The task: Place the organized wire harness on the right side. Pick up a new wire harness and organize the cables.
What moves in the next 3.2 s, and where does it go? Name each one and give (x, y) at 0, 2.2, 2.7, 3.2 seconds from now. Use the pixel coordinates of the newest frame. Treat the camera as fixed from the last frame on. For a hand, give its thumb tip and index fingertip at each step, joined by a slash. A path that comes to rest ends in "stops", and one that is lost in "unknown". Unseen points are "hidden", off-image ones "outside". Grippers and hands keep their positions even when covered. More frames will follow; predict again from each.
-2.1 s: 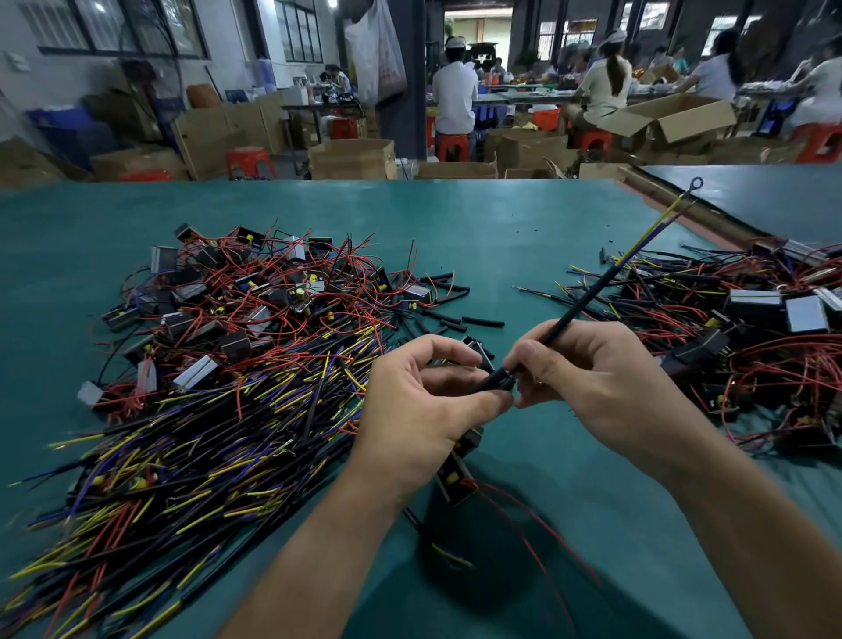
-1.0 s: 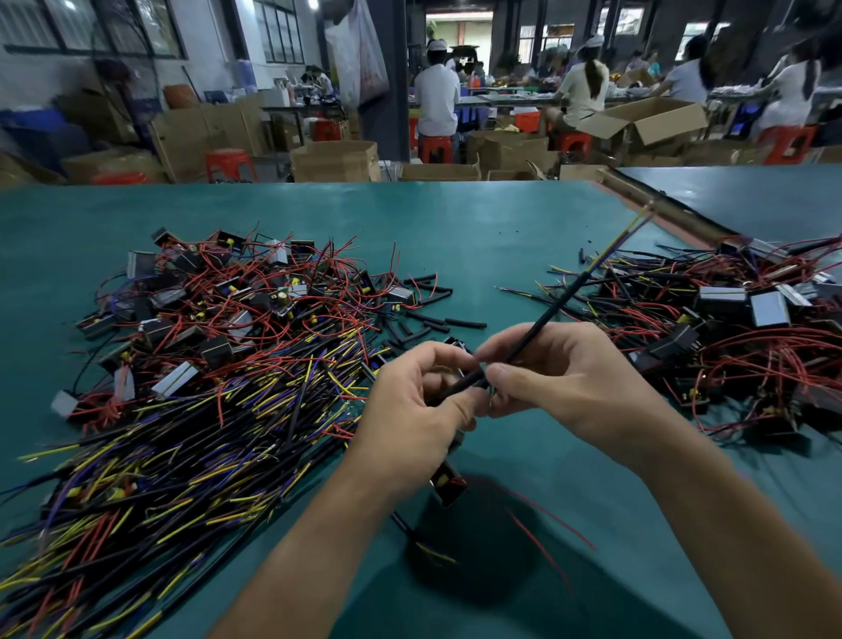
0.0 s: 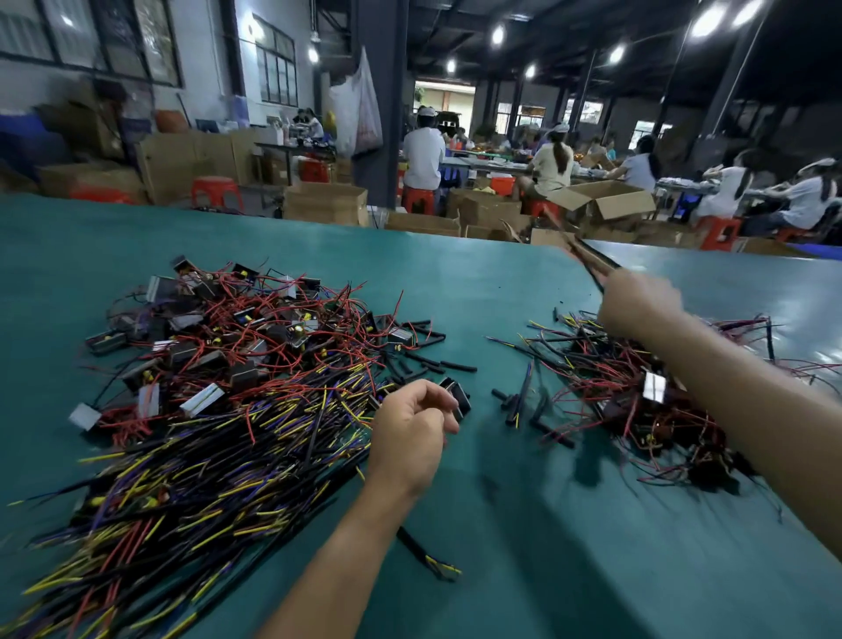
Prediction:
right hand: (616, 311)/(617, 307) (292, 297)/(285, 298) (310, 366)/(320, 344) (480, 310)/(475, 283)

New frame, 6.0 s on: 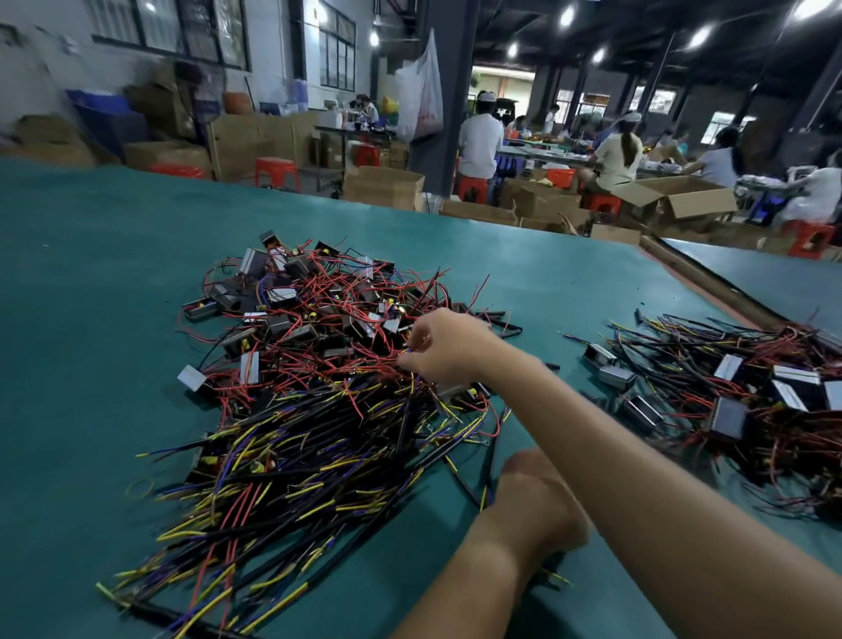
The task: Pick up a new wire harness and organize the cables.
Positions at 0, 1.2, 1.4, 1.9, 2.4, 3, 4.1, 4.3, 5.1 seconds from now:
wire harness with metal box and red leads: hidden (516, 401) (510, 358) (590, 488) (585, 515) (594, 507) (613, 477) (643, 473) (583, 469)
right hand: (395, 360)/(412, 354) (435, 337)/(446, 376) (529, 249)/(520, 278) (573, 389)/(570, 397) (588, 417)/(587, 414) (575, 426)/(586, 421) (600, 400)/(605, 398) stops

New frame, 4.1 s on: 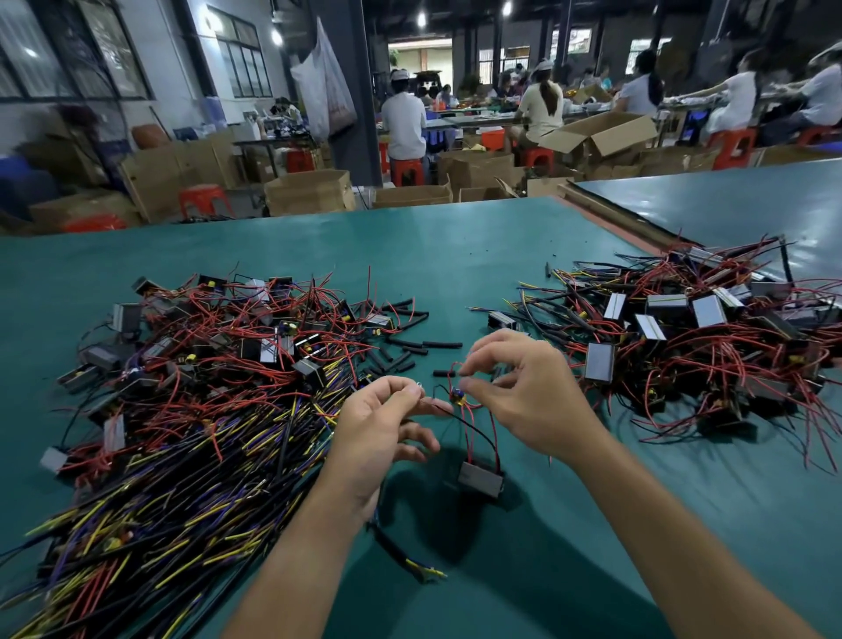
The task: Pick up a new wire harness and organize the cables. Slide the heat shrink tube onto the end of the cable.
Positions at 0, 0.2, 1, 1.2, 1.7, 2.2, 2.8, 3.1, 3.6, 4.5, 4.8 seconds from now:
wire harness with metal box and red leads: (479, 458) (501, 448) (444, 460) (449, 464) (431, 469) (428, 491) (422, 495) (423, 497) (427, 498) (433, 486) (432, 485)
left hand: (417, 386)/(421, 396) (455, 406)/(445, 402) (430, 393)/(432, 386) (429, 393)/(433, 384) (429, 392)/(433, 390) (444, 399)/(446, 404) (432, 398)/(439, 409) (447, 401)/(440, 412) (439, 423)/(445, 418) (452, 398)/(462, 404) (442, 398)/(459, 398)
right hand: (461, 382)/(460, 381) (458, 380)/(462, 379) (451, 385)/(452, 382) (452, 386)/(454, 384) (448, 412)/(441, 405) (452, 408)/(457, 407) (394, 371)/(384, 371) (407, 370)/(395, 360) (420, 373)/(416, 360) (462, 330)/(469, 338) (466, 320)/(477, 330)

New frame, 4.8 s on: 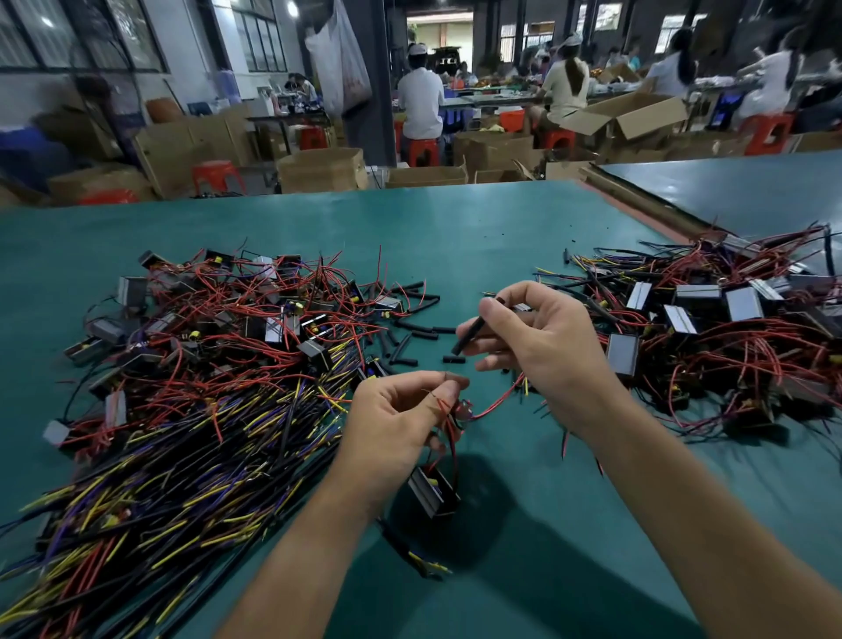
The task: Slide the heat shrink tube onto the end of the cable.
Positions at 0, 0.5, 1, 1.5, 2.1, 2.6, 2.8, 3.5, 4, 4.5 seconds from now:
wire harness with metal box and red leads: (438, 474) (436, 474) (437, 476) (448, 479) (460, 475) (460, 480) (459, 486) (456, 488) (454, 480) (460, 466)
black heat shrink tube: (472, 331) (466, 335) (462, 352) (465, 373) (465, 382) (470, 386) (475, 396) (465, 404) (469, 401) (467, 408)
left hand: (452, 385)/(469, 385) (453, 381)/(469, 386) (469, 397)/(461, 390) (480, 432)/(469, 398) (482, 421)/(472, 393) (485, 435)/(470, 398) (491, 442)/(472, 388) (478, 446)/(470, 399) (470, 434)/(470, 431) (480, 442)/(460, 431)
right hand: (481, 302)/(493, 313) (475, 308)/(484, 315) (459, 327)/(473, 335) (453, 345)/(466, 356) (458, 361)/(458, 362) (460, 355)/(462, 363) (464, 359)/(464, 365) (459, 379)/(458, 383) (472, 388)/(469, 392) (466, 391)/(471, 398)

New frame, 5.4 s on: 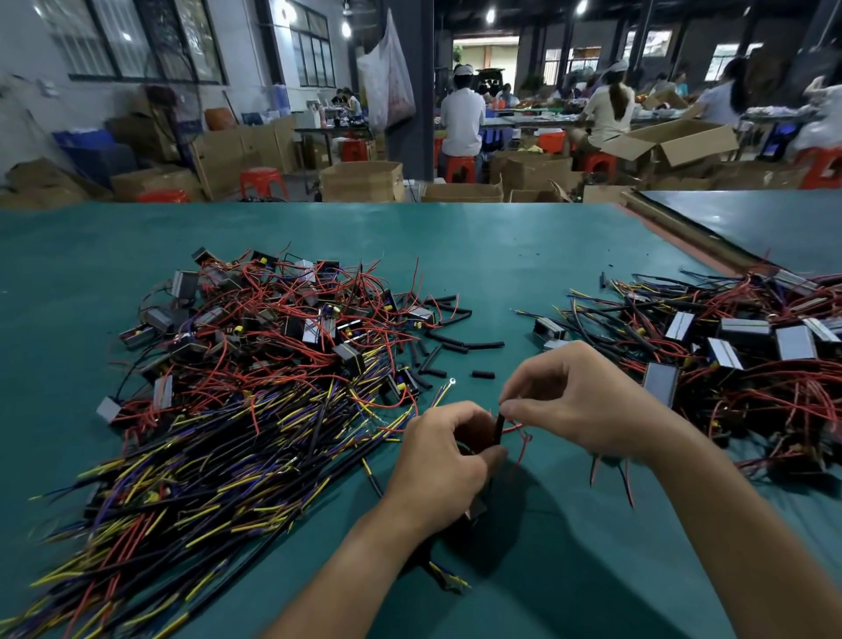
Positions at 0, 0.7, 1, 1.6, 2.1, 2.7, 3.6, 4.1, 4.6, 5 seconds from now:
wire harness with metal box and red leads: (479, 498) (483, 493) (481, 474) (486, 456) (489, 449) (495, 464) (495, 467) (482, 449) (481, 476) (483, 466)
black heat shrink tube: (500, 424) (503, 428) (504, 400) (500, 405) (500, 411) (504, 427) (497, 428) (497, 410) (495, 413) (477, 420)
left hand: (507, 449)/(497, 442) (505, 469)/(504, 438) (502, 435)/(501, 425) (491, 439)/(495, 441) (507, 448)/(500, 446) (506, 475)/(504, 439) (503, 469)/(511, 447) (513, 432)/(498, 443) (508, 439)/(503, 438) (488, 445)/(482, 450)
right hand: (500, 411)/(504, 415) (512, 399)/(521, 411) (520, 368)/(526, 378) (509, 383)/(522, 390) (506, 385)/(518, 395) (506, 396)/(518, 400) (495, 398)/(500, 406) (504, 373)/(509, 388) (495, 378)/(502, 394) (520, 373)/(505, 374)

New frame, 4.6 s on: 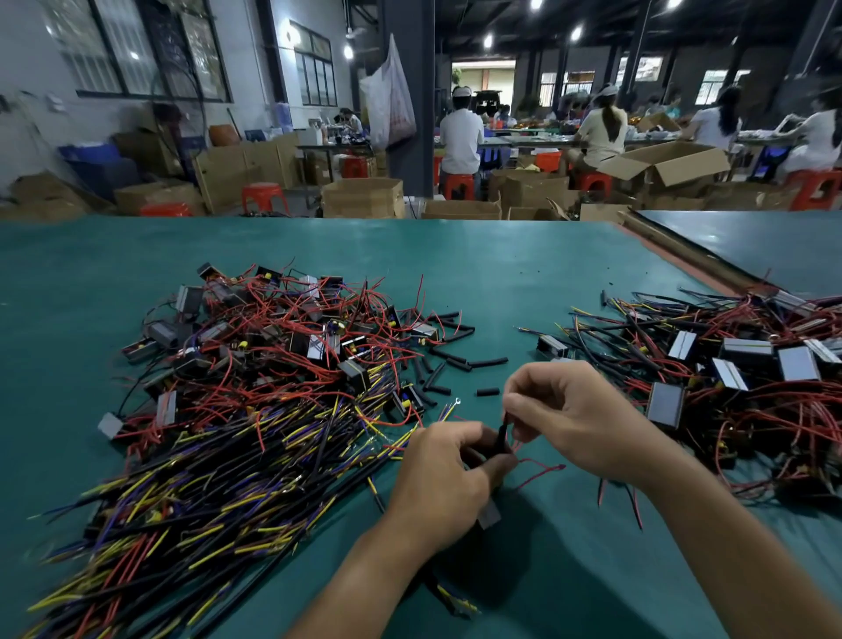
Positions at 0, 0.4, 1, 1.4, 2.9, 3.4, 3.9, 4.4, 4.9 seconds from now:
wire harness with metal box and red leads: (489, 498) (491, 487) (504, 492) (472, 490) (472, 500) (488, 500) (470, 513) stops
black heat shrink tube: (503, 433) (484, 441) (518, 482) (453, 433) (459, 438) hidden hidden hidden hidden
black heat shrink tube: (488, 362) (488, 362) (498, 338) (506, 320) (492, 376) (498, 373) (525, 356) (515, 362) (505, 374)
left hand: (516, 460)/(511, 459) (496, 466)/(490, 471) (519, 505)/(517, 463) (469, 448)/(474, 442) (499, 426)/(504, 430) (496, 418)/(508, 428) (483, 409)/(485, 425) (488, 411)/(488, 429) (497, 413)/(495, 428)
right hand: (503, 398)/(510, 414) (527, 393)/(512, 394) (502, 368)/(494, 364) (505, 334)/(492, 334) (483, 392)/(491, 408) (486, 394)/(492, 397) (513, 357)/(508, 368) (507, 366)/(503, 374) (497, 377)/(493, 389)

